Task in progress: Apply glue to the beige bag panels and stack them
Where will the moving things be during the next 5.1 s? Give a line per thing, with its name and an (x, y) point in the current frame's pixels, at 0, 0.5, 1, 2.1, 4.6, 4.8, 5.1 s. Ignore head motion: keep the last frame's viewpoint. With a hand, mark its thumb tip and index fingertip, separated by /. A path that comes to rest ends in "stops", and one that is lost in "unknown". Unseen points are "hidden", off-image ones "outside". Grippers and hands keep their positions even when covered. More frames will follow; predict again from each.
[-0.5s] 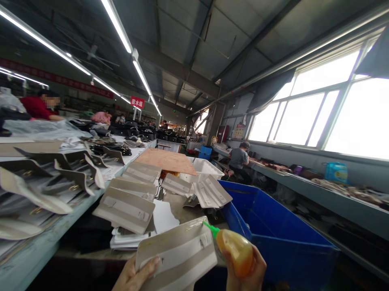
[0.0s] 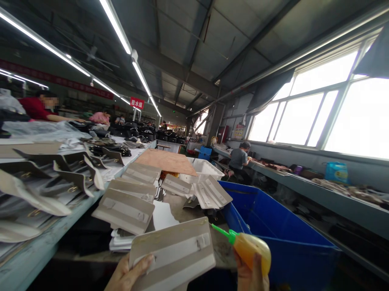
yellow glue bottle with green nozzle: (251, 251) (242, 247) (235, 243) (224, 247) (226, 223) (233, 237) (240, 254)
beige bag panel: hidden (176, 259) (176, 263) (177, 259) (124, 211) stops
beige bag panel: (208, 193) (208, 193) (208, 193) (208, 193) (206, 200) (197, 229) (198, 246)

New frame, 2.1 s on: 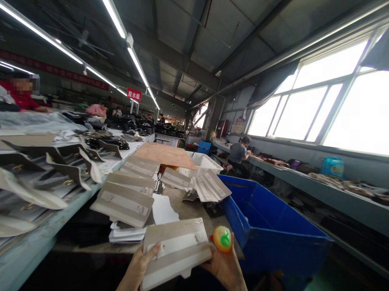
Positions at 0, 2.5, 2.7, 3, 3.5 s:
yellow glue bottle with green nozzle: (222, 238) (225, 215) (232, 230) (238, 245) (242, 224)
beige bag panel: (176, 251) (122, 204) stops
beige bag panel: (207, 187) (206, 194) (197, 222) (197, 238) (192, 241)
right hand: (230, 234)/(212, 237) (232, 210)/(223, 210) (236, 223)/(224, 223) (243, 234)/(228, 234) (250, 224)/(238, 217)

